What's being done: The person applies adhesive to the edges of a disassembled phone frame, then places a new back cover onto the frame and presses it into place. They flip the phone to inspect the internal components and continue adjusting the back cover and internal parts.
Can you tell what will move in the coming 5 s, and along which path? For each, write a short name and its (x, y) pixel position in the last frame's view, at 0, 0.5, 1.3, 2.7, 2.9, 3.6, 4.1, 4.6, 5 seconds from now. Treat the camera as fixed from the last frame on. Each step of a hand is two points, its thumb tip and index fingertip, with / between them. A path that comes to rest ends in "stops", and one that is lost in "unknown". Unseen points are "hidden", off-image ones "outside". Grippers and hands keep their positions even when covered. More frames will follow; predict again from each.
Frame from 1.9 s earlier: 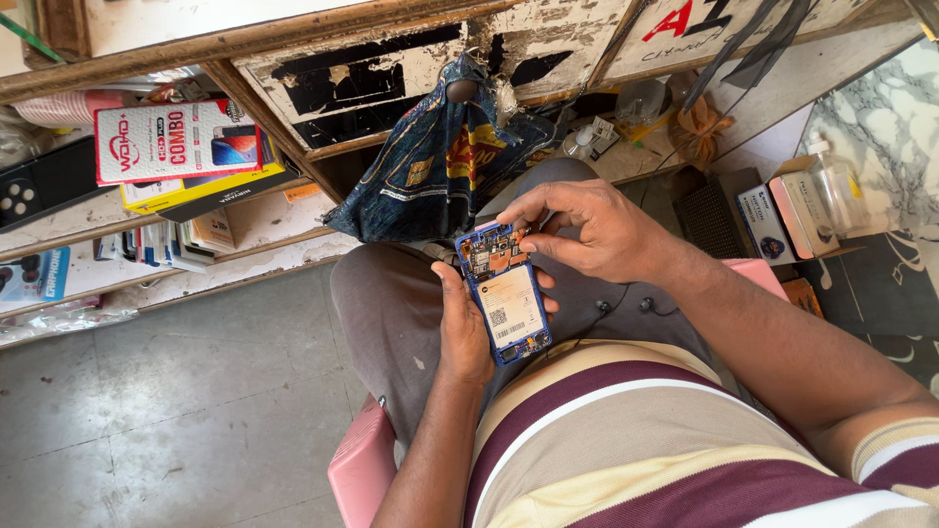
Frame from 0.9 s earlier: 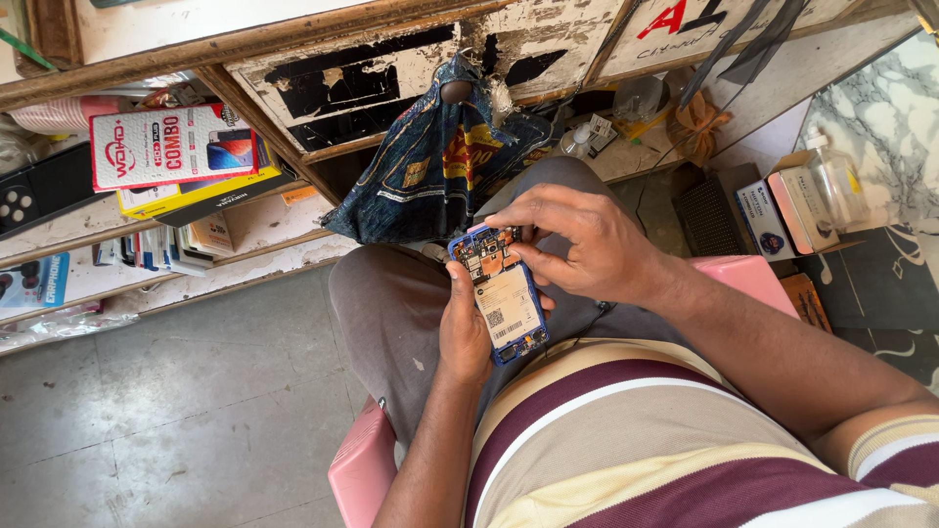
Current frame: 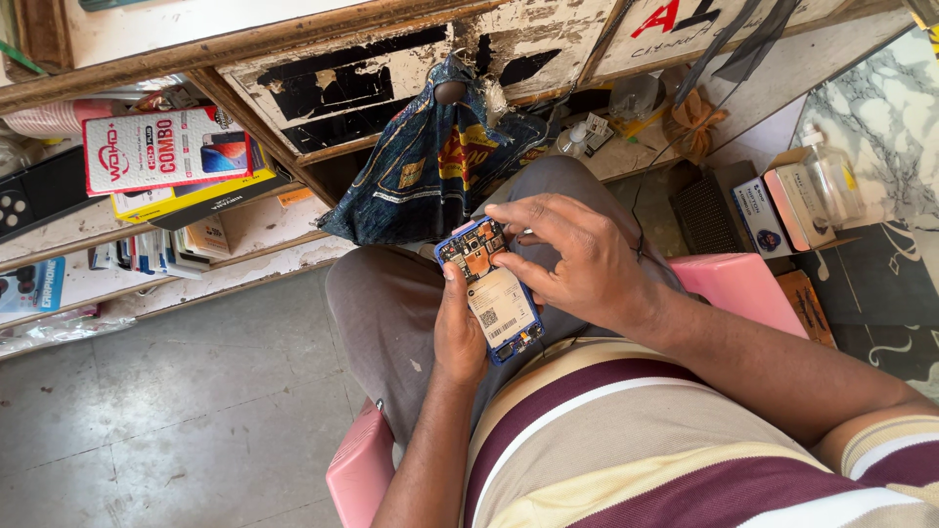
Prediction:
left hand: (443, 268)/(504, 251) (442, 264)/(512, 249) (447, 260)/(482, 254) (457, 261)/(492, 246) (461, 262)/(496, 250) (461, 262)/(493, 249) (468, 262)/(491, 243) (471, 263)/(494, 249) (462, 262)/(492, 254)
right hand: (498, 260)/(490, 207) (513, 247)/(501, 230) (517, 238)/(507, 225) (492, 283)/(489, 269) (494, 280)/(491, 270) (497, 281)/(495, 267) (520, 250)/(501, 201) (526, 242)/(504, 217) (524, 246)/(502, 227)

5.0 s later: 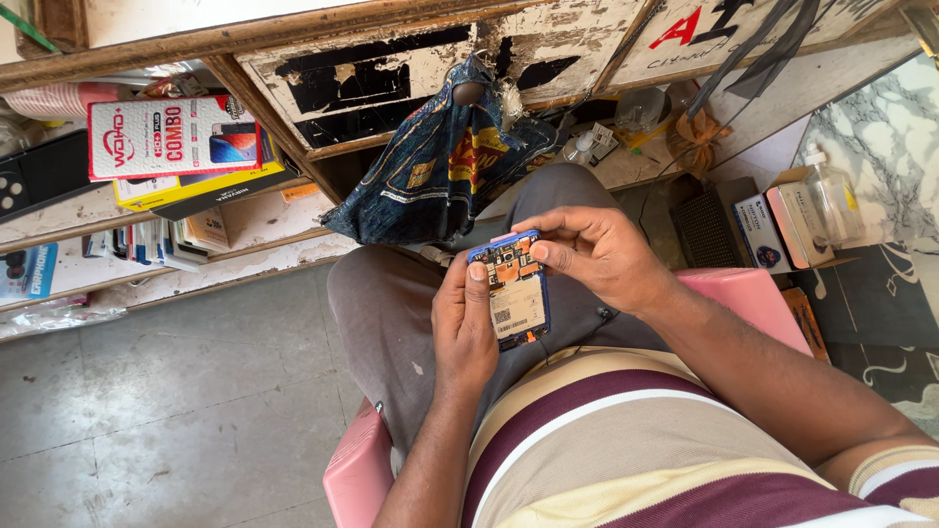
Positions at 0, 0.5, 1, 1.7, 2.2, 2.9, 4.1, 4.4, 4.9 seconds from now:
blue smartphone with exposed circuit board and battery: (512, 289) (511, 289) (522, 291) (545, 305) (559, 304) (565, 310) (565, 313) (566, 313) (553, 305)
left hand: (476, 265)/(506, 257) (477, 266)/(501, 254) (484, 265)/(510, 252) (519, 277)/(542, 268) (542, 284)/(557, 269) (557, 295)/(567, 298) (554, 293)/(565, 297) (555, 290)/(566, 297) (536, 281)/(548, 267)
right hand: (539, 251)/(518, 231) (537, 258)/(514, 237) (543, 277)/(536, 219) (568, 263)/(559, 255) (562, 266)/(546, 240) (553, 279)/(545, 274) (551, 284)/(546, 276) (546, 283)/(541, 276) (589, 263)/(578, 242)

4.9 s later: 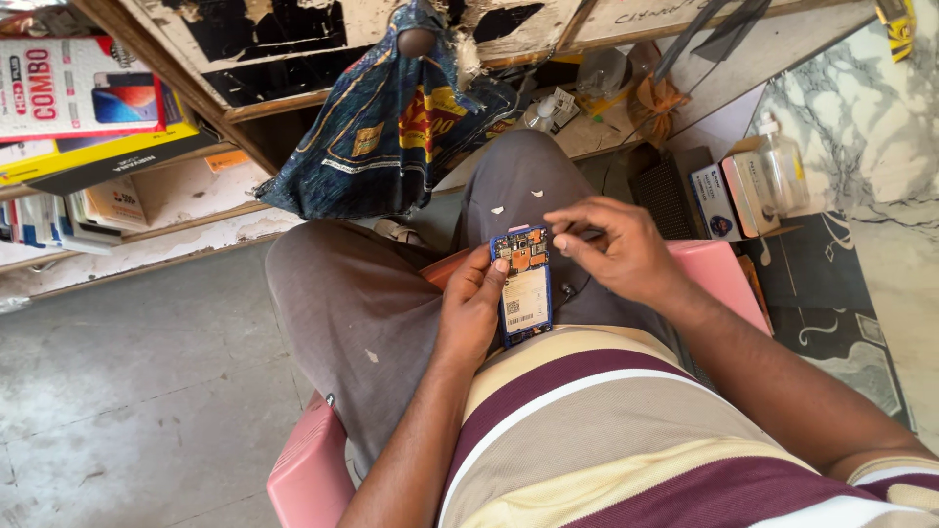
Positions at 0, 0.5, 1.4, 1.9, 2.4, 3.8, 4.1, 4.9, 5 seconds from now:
right hand: (559, 239)/(548, 218) (556, 242)/(548, 225) (552, 239)/(551, 234) (549, 240)/(552, 235) (546, 240)/(547, 233) (548, 260)/(544, 250) (545, 248)/(533, 235) (541, 263)/(533, 248) (548, 261)/(536, 242)

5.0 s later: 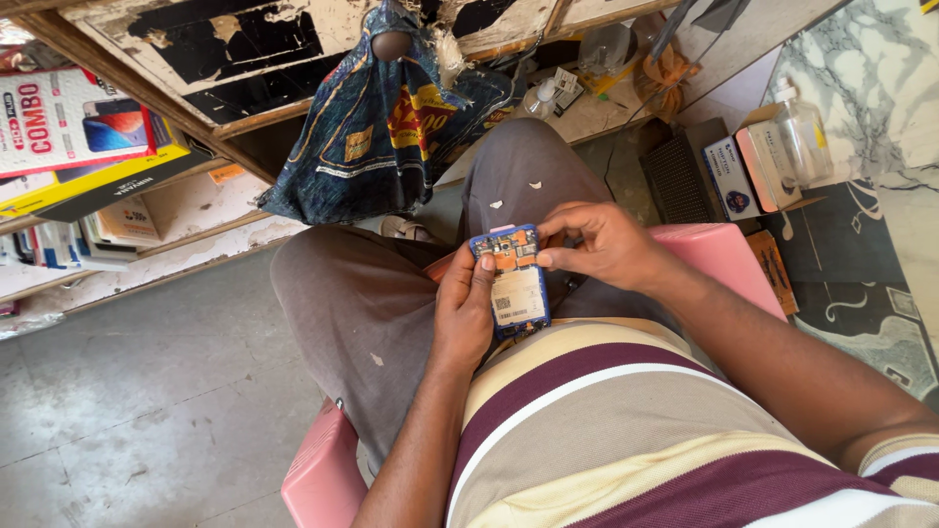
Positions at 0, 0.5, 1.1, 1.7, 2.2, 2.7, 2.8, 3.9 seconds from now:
blue smartphone with exposed circuit board and battery: (512, 280) (522, 289) (530, 288) (531, 284) (537, 293) (536, 292) (536, 294) (535, 286)
left hand: (487, 256)/(506, 246) (502, 267)/(521, 267) (513, 273)/(527, 270) (518, 271)/(525, 262) (527, 277)/(532, 269) (526, 275)/(528, 272) (528, 276)/(530, 272) (519, 277)/(529, 259)
right hand: (542, 260)/(530, 240) (546, 264)/(536, 252) (561, 264)/(548, 254) (558, 249)/(543, 242) (532, 276)/(526, 258) (530, 270)/(517, 253) (529, 270)/(518, 253) (530, 256)/(527, 247)

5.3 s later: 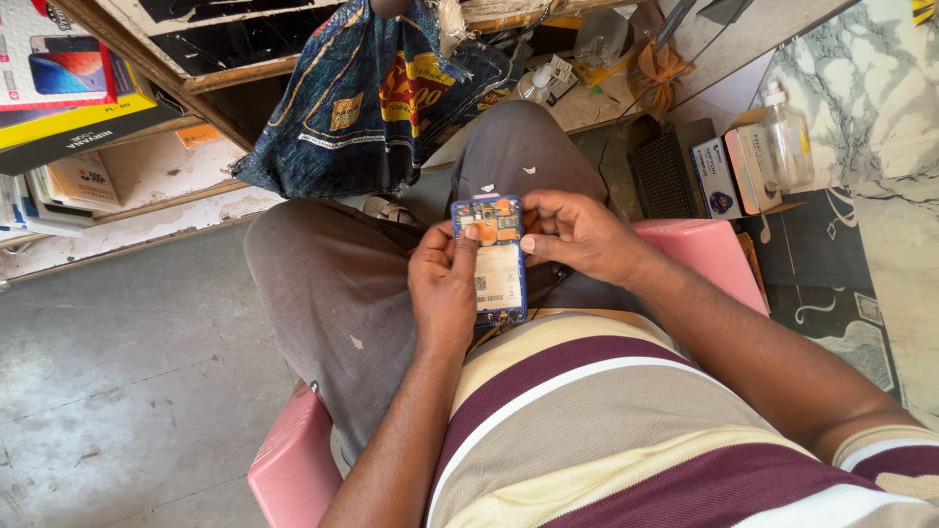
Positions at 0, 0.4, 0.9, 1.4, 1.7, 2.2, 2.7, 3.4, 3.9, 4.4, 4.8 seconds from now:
blue smartphone with exposed circuit board and battery: (491, 261) (470, 253) (478, 255) (485, 257) (487, 261) (489, 263) (495, 263) (515, 248) (527, 251) stops
left hand: (468, 226)/(477, 229) (439, 225)/(447, 227) (455, 229)/(460, 229) (461, 230)/(468, 232) (462, 231)/(469, 231) (464, 231)/(472, 230) (466, 231)/(474, 233) (500, 242)/(499, 232) (514, 253)/(514, 243) stops
right hand: (524, 246)/(506, 221) (504, 284)/(498, 238) (503, 253)/(511, 251) (509, 243)/(521, 255) (516, 243)/(516, 262) (530, 245)/(525, 256) (511, 247)/(501, 198) (535, 240)/(528, 217) (551, 258)/(536, 226) (553, 259)/(544, 235) (556, 250)/(545, 231)

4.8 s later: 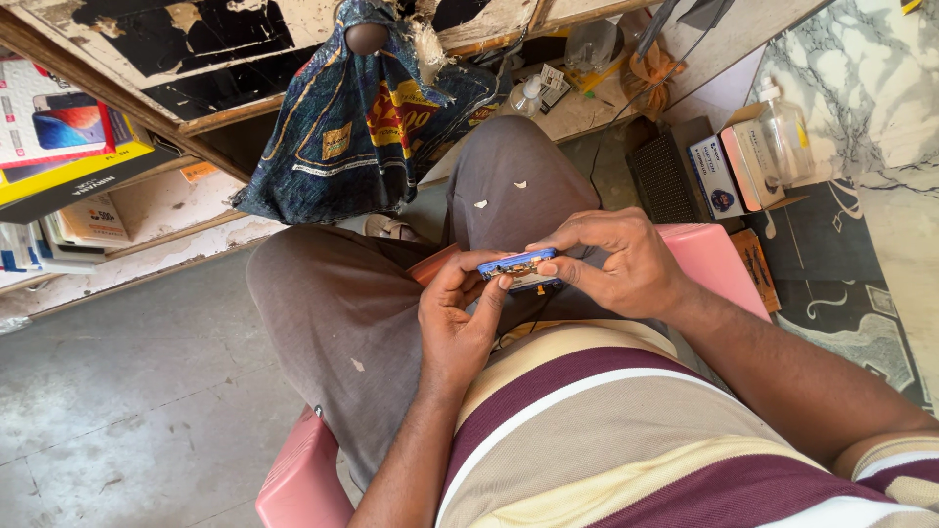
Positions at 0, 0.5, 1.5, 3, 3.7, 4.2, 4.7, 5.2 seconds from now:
blue smartphone with exposed circuit board and battery: (518, 273) (517, 276) (516, 272) (494, 284) (493, 288) (494, 286) (497, 283) (502, 288)
left hand: (507, 276)/(506, 262) (507, 270)/(506, 265) (513, 269)/(501, 242) (461, 265)/(472, 247) (471, 262)/(468, 253) (470, 267)/(463, 243) (491, 269)/(486, 262) (509, 277)/(506, 268)
right hand: (546, 269)/(534, 251) (542, 251)/(524, 232) (540, 241)/(522, 233) (528, 261)/(507, 239) (511, 275)/(493, 241) (504, 278)/(497, 259) (506, 287)/(500, 269) (511, 287)/(519, 284)

